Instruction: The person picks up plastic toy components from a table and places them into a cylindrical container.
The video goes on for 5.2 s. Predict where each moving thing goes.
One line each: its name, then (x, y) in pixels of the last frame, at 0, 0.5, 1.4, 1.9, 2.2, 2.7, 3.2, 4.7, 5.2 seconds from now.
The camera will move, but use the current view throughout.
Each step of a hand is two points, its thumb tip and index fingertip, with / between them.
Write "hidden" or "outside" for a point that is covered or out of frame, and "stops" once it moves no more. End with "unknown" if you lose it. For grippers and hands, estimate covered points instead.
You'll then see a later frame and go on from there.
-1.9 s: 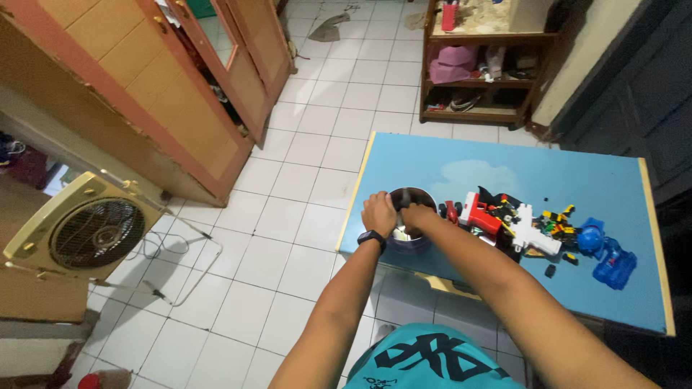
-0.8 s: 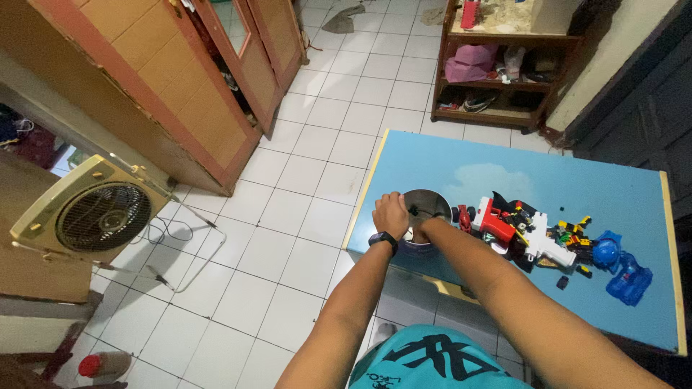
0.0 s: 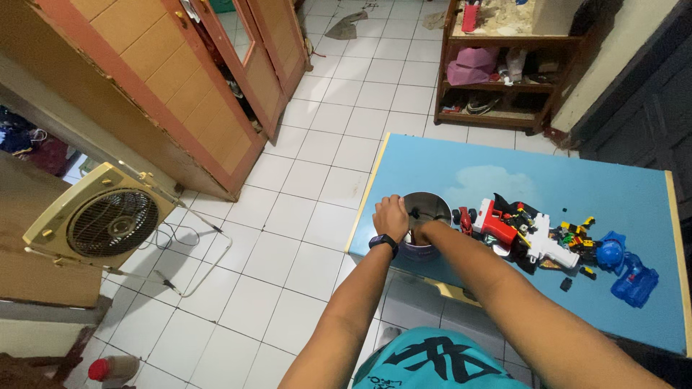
purple cylindrical metal tin: (423, 223) (422, 223) (417, 216) (417, 216) (417, 216) (417, 216) (417, 216) (429, 204) (442, 211)
handful of toy pieces with a thin yellow strip: hidden hidden (531, 213) (509, 214) (504, 207) (508, 205) hidden hidden hidden
left hand: (402, 199)/(399, 201) (403, 200)/(398, 201) (475, 179)/(472, 177) (504, 201)/(499, 194) (515, 206)/(512, 200) (518, 208)/(514, 201) (471, 188)/(465, 175) (399, 211)/(396, 190) (413, 219)/(408, 197)
right hand: (416, 248)/(411, 241) (412, 242)/(409, 236) (526, 214)/(529, 209) (505, 218)/(510, 215) (501, 212)/(506, 208) (493, 212)/(498, 205) (486, 195)/(491, 188) (456, 200)/(457, 183) (424, 232)/(427, 222)

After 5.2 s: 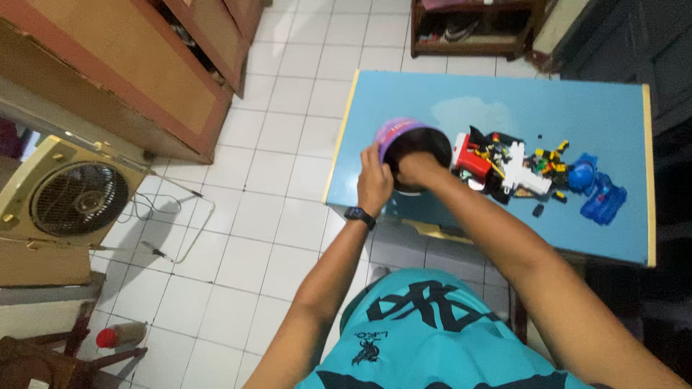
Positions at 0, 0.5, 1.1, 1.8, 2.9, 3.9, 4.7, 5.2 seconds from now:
purple cylindrical metal tin: (413, 152) (420, 158) (421, 159) (421, 162) (423, 146) (428, 129) (420, 128) (422, 131)
handful of black and red toy bricks: hidden hidden hidden hidden (409, 144) (494, 138) (476, 147) (475, 151)
left hand: (384, 164)/(377, 141) (392, 168)/(385, 135) (393, 168)/(387, 134) (392, 167)/(387, 135) (393, 149)/(386, 126) (393, 134)/(390, 115) (386, 134)/(383, 115) (388, 136)/(383, 117)
right hand: (399, 176)/(401, 165) (398, 178)/(396, 166) (394, 175)/(392, 159) (396, 181)/(390, 167) (415, 138)/(412, 137) (496, 141)/(497, 137) (481, 154)/(476, 148) (486, 156)/(479, 148)

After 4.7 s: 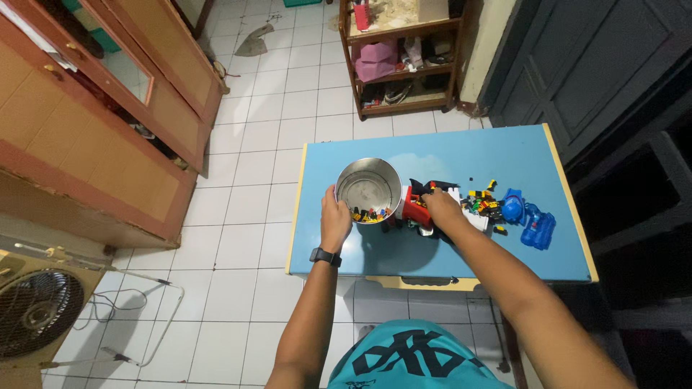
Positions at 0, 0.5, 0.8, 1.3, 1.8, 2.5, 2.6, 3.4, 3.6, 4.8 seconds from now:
purple cylindrical metal tin: (368, 191) (371, 193) (370, 194) (369, 196) (366, 185) (368, 213) (367, 212) (359, 198) (368, 205) (376, 210)
left hand: (338, 201)/(333, 184) (340, 202)/(334, 186) (340, 203)/(334, 186) (340, 205)/(330, 182) (336, 197)/(327, 180) (325, 202)/(341, 197) (321, 203)/(337, 198) (296, 202)/(322, 191) (314, 194)/(317, 203) (355, 201)/(354, 197)
right hand: (429, 203)/(424, 199) (434, 204)/(426, 198) (432, 206)/(431, 195) (399, 168)/(403, 154) (405, 176)/(393, 155) (383, 186)/(376, 175) (383, 186)/(375, 175) (389, 181)/(385, 164) (394, 181)/(386, 164) (364, 224)/(365, 210)

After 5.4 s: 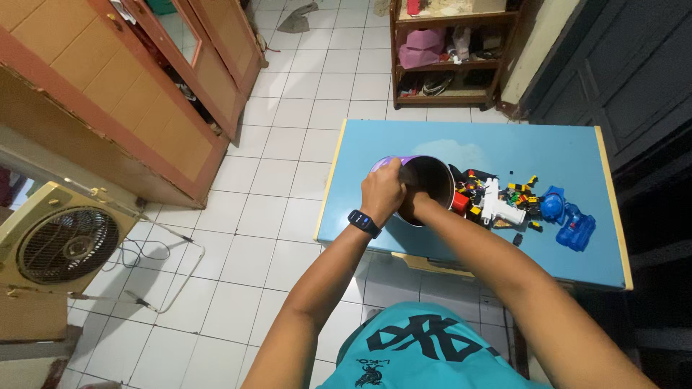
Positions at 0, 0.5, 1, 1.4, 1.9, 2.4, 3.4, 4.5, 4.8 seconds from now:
purple cylindrical metal tin: (417, 188) (417, 187) (416, 187) (420, 183) (438, 170) (464, 172) (470, 166) (453, 169) (435, 179)
handful of dark and white toy bricks: hidden hidden hidden (408, 203) (511, 162) (505, 187) hidden hidden hidden
handful of yellow and black toy bricks: hidden hidden hidden hidden (434, 192) (461, 196) (465, 186) (445, 191) hidden
left hand: (398, 180)/(397, 169) (399, 182)/(396, 169) (395, 178)/(394, 170) (396, 171)/(396, 165) (409, 158)/(407, 152) (434, 160)/(432, 154) (442, 156)/(436, 152) (423, 159)/(421, 153) (410, 166)/(410, 161)
right hand: (389, 201)/(387, 198) (393, 203)/(387, 198) (391, 203)/(386, 196) (401, 193)/(402, 184) (503, 159)/(505, 152) (503, 191)/(508, 183) (495, 188)/(493, 185) (466, 163)/(465, 152) (416, 191)/(418, 177)

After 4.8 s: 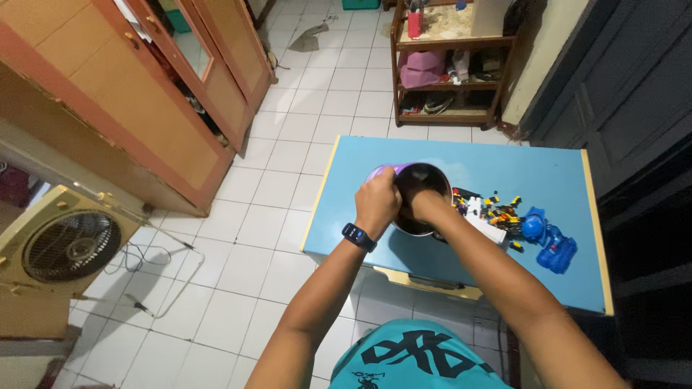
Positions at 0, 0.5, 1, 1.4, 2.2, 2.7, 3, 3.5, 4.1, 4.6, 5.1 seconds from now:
purple cylindrical metal tin: (415, 197) (404, 202) (405, 207) (404, 208) (405, 209) (405, 211) (403, 209) (405, 213) (405, 211) (406, 208) (392, 195)
left hand: (391, 183)/(392, 179) (384, 189)/(385, 187) (385, 193)/(385, 188) (386, 196)/(385, 187) (384, 193)/(385, 190) (384, 194)/(384, 190) (381, 196)/(383, 190) (383, 195)/(385, 192) (383, 193)/(385, 191) (381, 193)/(382, 187) (364, 183)/(362, 179)
right hand: (401, 208)/(404, 195) (388, 219)/(388, 212) (389, 225)/(387, 222) (386, 224)/(383, 223) (388, 228)/(386, 230) (389, 228)/(389, 233) (389, 227)/(392, 234) (397, 237)/(395, 237) (397, 234)/(397, 235) (396, 230)/(394, 229) (436, 181)/(428, 173)

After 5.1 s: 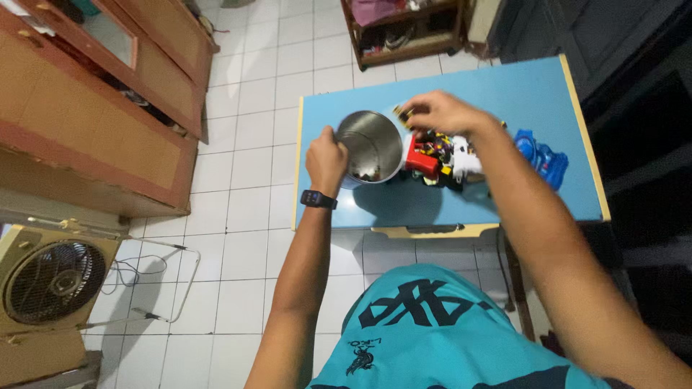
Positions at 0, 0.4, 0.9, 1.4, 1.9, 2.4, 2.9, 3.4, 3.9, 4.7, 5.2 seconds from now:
purple cylindrical metal tin: (368, 148) (363, 150) (366, 145) (377, 145) (375, 146) (374, 144) (386, 148) (387, 156) stops
handful of yellow and black toy bricks: (403, 113) (434, 141) (423, 142) (423, 141) (421, 141) (423, 143) hidden hidden hidden hidden hidden
left hand: (335, 142)/(332, 139) (330, 145)/(327, 144) (335, 138)/(330, 134) (346, 138)/(341, 133) (344, 140)/(340, 134) (343, 138)/(339, 132) (356, 136)/(353, 135) (362, 142)/(362, 140) stops
right hand: (411, 122)/(401, 115) (440, 143)/(435, 143) (429, 147)/(424, 141) (431, 149)/(427, 144) (428, 149)/(427, 141) (420, 120)/(421, 112) (385, 164)/(386, 151) (376, 171)/(375, 168) (374, 173)/(370, 174) (379, 175)/(375, 176) (370, 173)/(362, 173)

